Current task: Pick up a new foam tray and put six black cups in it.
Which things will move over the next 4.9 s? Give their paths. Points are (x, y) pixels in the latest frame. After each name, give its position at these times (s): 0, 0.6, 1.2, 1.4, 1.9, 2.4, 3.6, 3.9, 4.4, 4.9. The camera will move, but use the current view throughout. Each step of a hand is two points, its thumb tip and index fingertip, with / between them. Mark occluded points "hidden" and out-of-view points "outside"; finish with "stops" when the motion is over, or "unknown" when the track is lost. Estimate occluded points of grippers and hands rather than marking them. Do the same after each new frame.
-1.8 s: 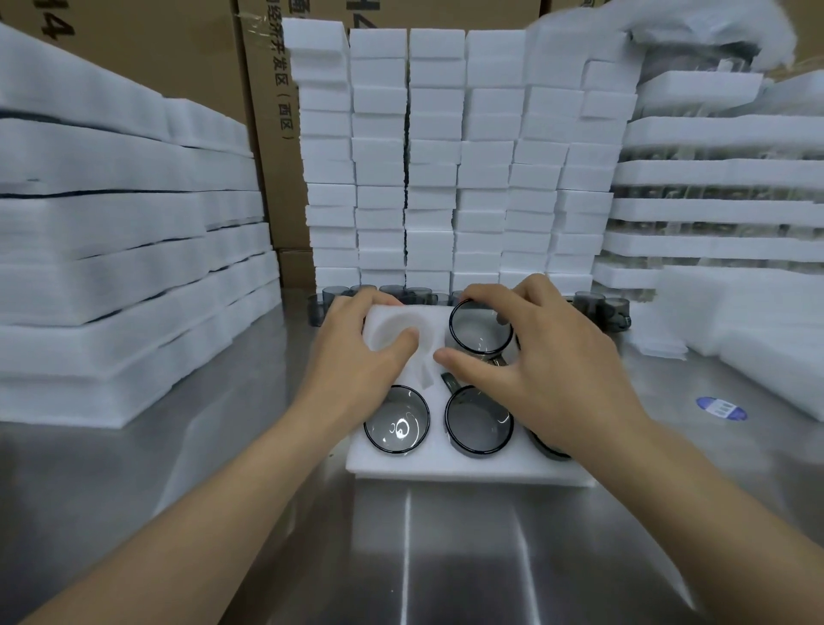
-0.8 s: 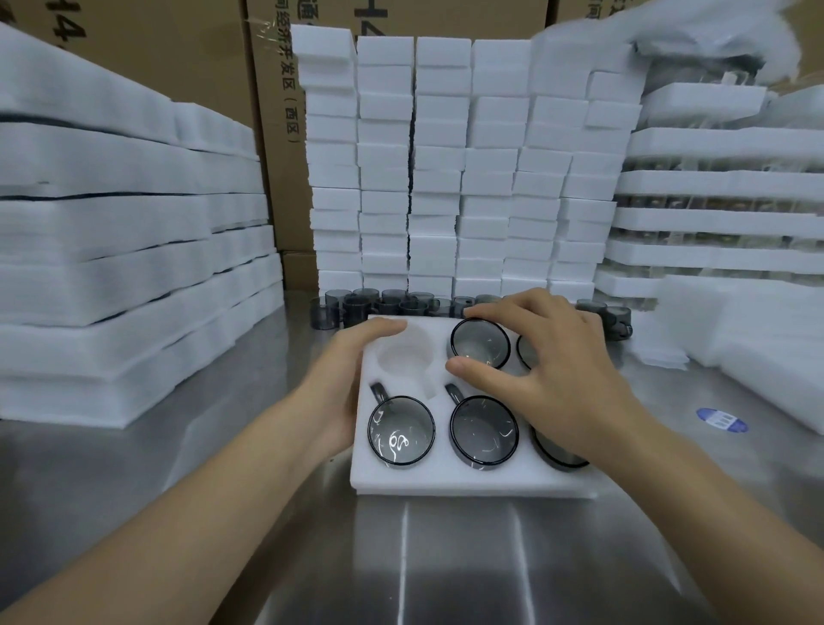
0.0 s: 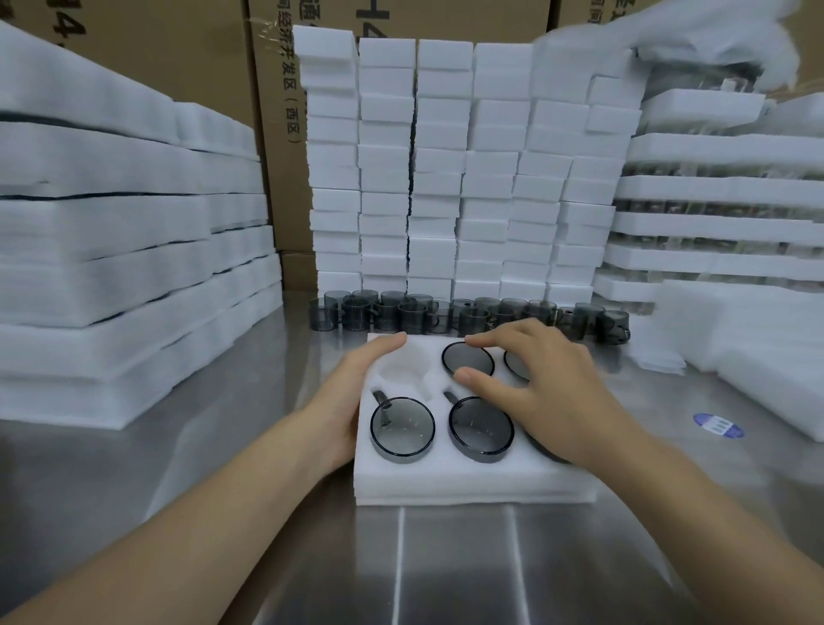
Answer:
white foam tray: (469, 423) (475, 442) stops
black glass cup: (467, 360) (457, 379) stops
black glass cup: (613, 327) (613, 327) (613, 327) (605, 321) (602, 322) (601, 350) (484, 228) (454, 247) (438, 230) (431, 249)
left hand: (414, 343)/(436, 364) (379, 347)/(390, 358) (374, 355)/(370, 371) (373, 351)/(365, 376) (372, 352)/(367, 375) (371, 359)/(367, 378) (423, 303)/(400, 232) (437, 316)/(416, 227) (429, 303)/(410, 214) (431, 294)/(398, 201)
right hand: (461, 371)/(463, 342) (546, 327)/(538, 349) (592, 350)/(611, 342) (592, 348)/(608, 340) (595, 345)/(610, 348) (597, 368)/(597, 375) (475, 294)/(482, 254) (463, 307)/(462, 277) (486, 272)/(495, 260) (458, 297)/(438, 301)

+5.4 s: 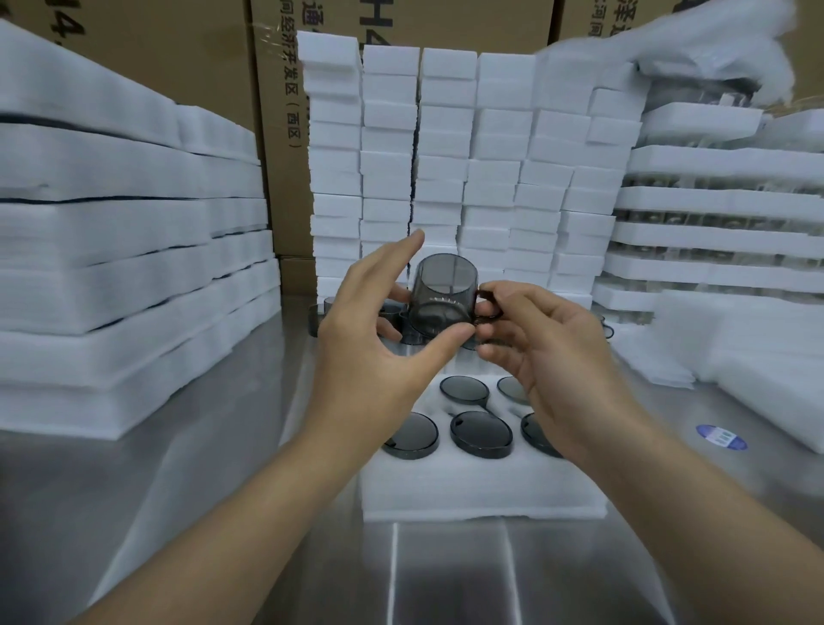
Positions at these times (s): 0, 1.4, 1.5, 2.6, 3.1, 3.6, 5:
black glass cup: (443, 295) (459, 326) (465, 329) (408, 371) (407, 383) (409, 390) (409, 390)
left hand: (465, 329)/(419, 238) (429, 349)/(433, 294) (443, 333)/(449, 294) (422, 382)/(420, 339) (419, 371)/(431, 365) (386, 348)/(404, 371) (385, 358)/(399, 367)
right hand: (498, 293)/(477, 295) (461, 362)/(467, 298) (459, 361)/(456, 295) (443, 394)/(427, 374) (444, 401)/(422, 399) (547, 350)/(535, 354) (596, 351)/(593, 340)

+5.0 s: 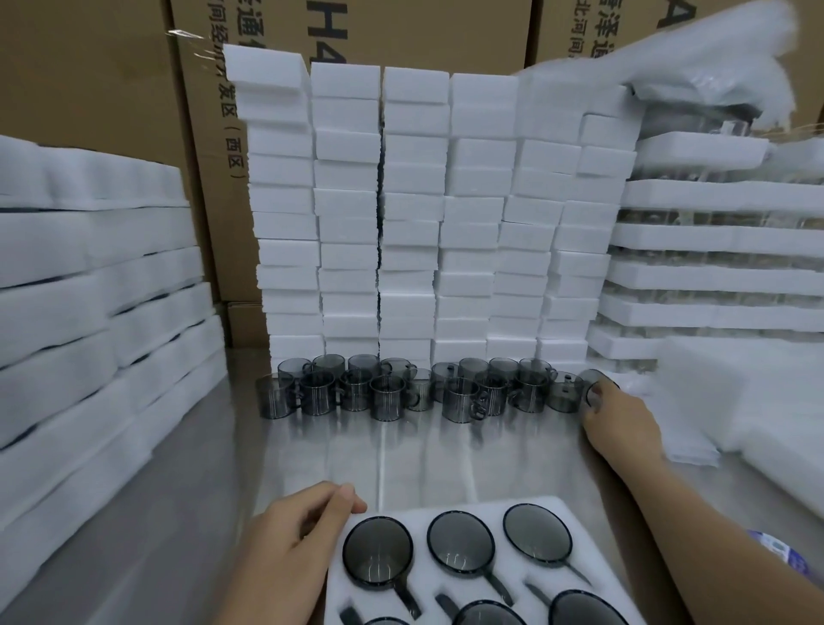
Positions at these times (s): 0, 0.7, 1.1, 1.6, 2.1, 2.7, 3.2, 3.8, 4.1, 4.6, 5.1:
black glass cup: (597, 389) (610, 403) (582, 479) (594, 435) (485, 488) (477, 447) (469, 458) (450, 483) (520, 518) (477, 479) (464, 510)
left hand: (351, 482)/(371, 497) (347, 481)/(367, 509) (347, 494)/(370, 523) (370, 501)/(382, 479) (451, 522)/(408, 427) (459, 519)/(435, 436) (362, 466)/(418, 502) (386, 433)/(454, 468) (462, 548)/(499, 436) (485, 532)/(427, 415) (481, 557)/(475, 469)
right hand: (601, 414)/(595, 398) (603, 404)/(604, 415) (587, 489)/(582, 488) (600, 450)/(597, 458) (502, 554)/(482, 527) (568, 482)/(585, 392) (551, 501)/(544, 407) (466, 553)/(493, 432) (478, 549)/(500, 437) (507, 546)/(519, 430) (490, 543)/(500, 469)

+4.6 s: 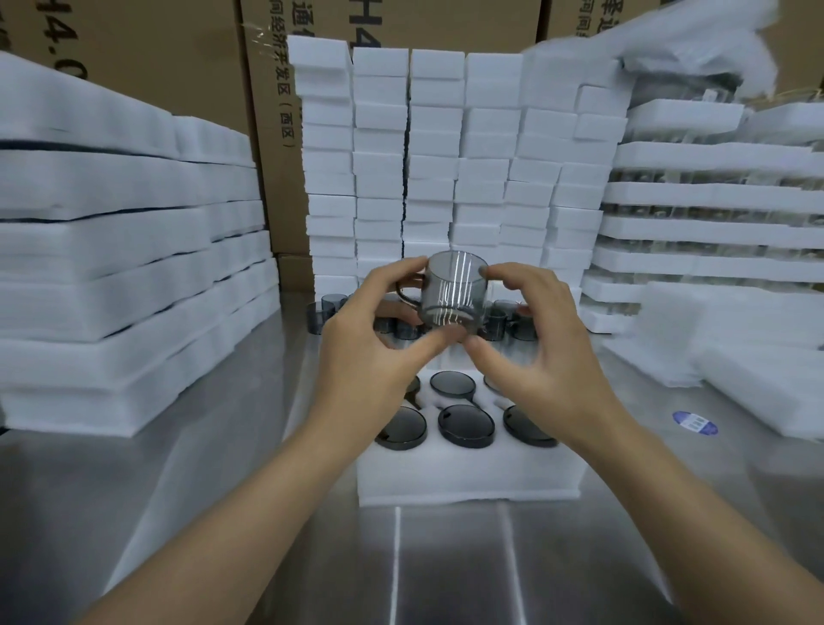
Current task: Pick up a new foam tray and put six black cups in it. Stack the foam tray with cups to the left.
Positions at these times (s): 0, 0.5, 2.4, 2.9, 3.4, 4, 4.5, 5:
white foam tray: (467, 441) (467, 441) hidden hidden (173, 58) stops
black glass cup: (452, 292) (445, 314) hidden hidden hidden (550, 384) stops
white foam tray: (729, 321) (729, 321) (729, 321) (729, 321) (729, 321) (729, 321) (729, 321) (698, 280)
left hand: (456, 324)/(425, 258) (455, 349)/(456, 309) unknown
right hand: (470, 339)/(481, 277) (459, 333)/(466, 290) unknown

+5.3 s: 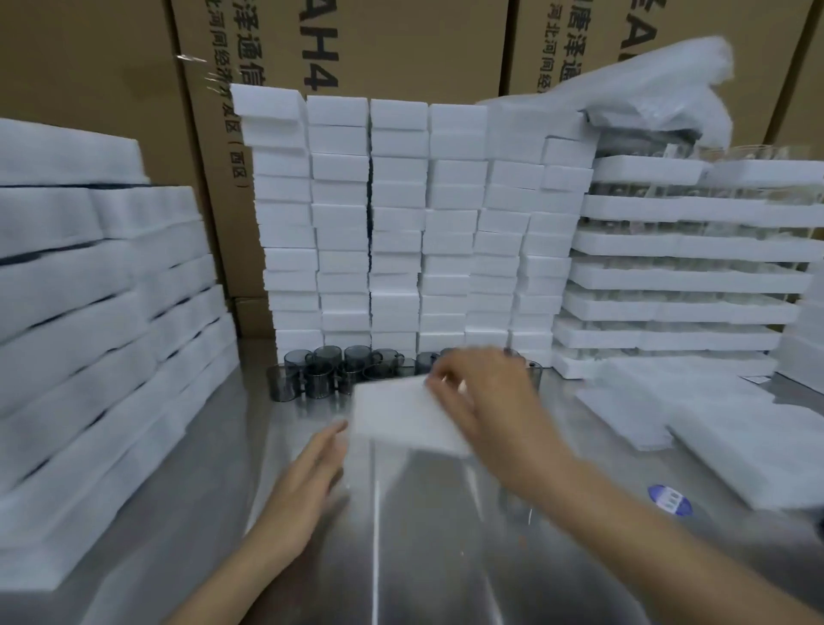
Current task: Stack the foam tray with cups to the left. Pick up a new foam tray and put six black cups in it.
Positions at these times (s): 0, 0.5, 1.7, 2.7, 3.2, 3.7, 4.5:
black glass cup: hidden hidden (415, 318) (429, 305) (427, 293) (425, 288) (428, 307)
white foam tray: (418, 412) (431, 479) (423, 485) stops
left hand: (348, 440)/(358, 428) (363, 458)/(352, 419) (388, 349)/(392, 276) (454, 344)/(423, 275) (424, 347)/(404, 252) (413, 329)/(393, 251) (433, 347)/(405, 273)
right hand: (431, 377)/(432, 378) (492, 434)/(484, 412) (405, 354)/(420, 282) (477, 254)/(432, 299) (431, 326)/(452, 264) (437, 339)/(449, 240) (444, 354)/(453, 280)

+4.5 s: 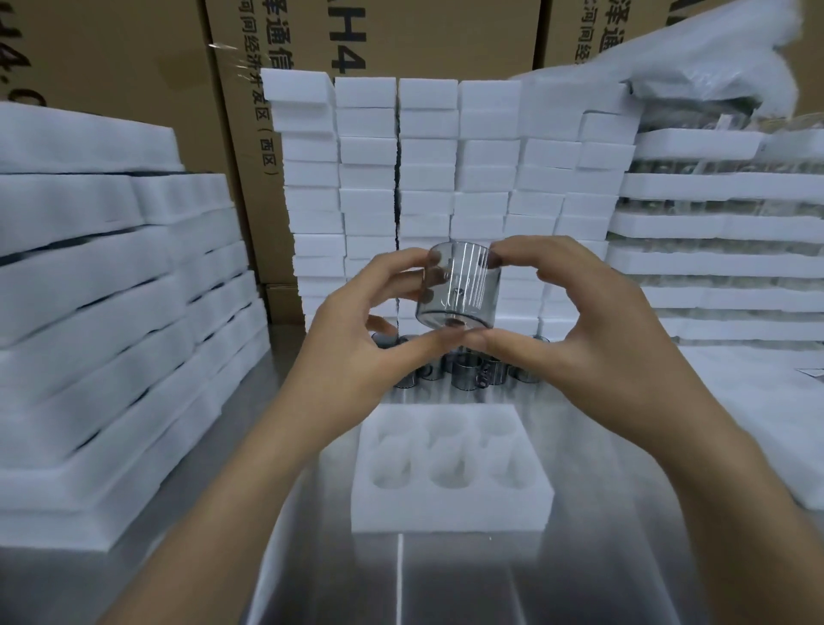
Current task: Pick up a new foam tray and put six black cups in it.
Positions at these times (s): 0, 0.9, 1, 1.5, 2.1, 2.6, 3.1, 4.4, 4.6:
black glass cup: (458, 286) (464, 330) (474, 343) (504, 407) (493, 408) (494, 415) (491, 427) (483, 420) (483, 420)
white foam tray: (451, 468) (451, 468) (451, 468) (451, 468) (455, 479) (455, 488) (453, 489) (450, 476) (450, 476)
black glass cup: (466, 372) (466, 372) (466, 372) (466, 372) (466, 372) (466, 372) (466, 372) (452, 354) (427, 307)
left hand: (463, 328)/(434, 253) (454, 335)/(450, 304) (458, 347)/(455, 310) (419, 423)/(417, 389) (407, 416)/(413, 409) (409, 422)/(408, 421) (408, 424)/(403, 430) (383, 384)/(383, 385) (422, 349)/(410, 284)
right hand: (474, 335)/(484, 259) (473, 318)/(469, 280) (470, 339)/(465, 305) (484, 403)/(520, 389) (465, 393)/(523, 393) (468, 411)/(514, 397) (466, 419)/(516, 414) (463, 362)/(462, 362) (443, 331)/(440, 326)

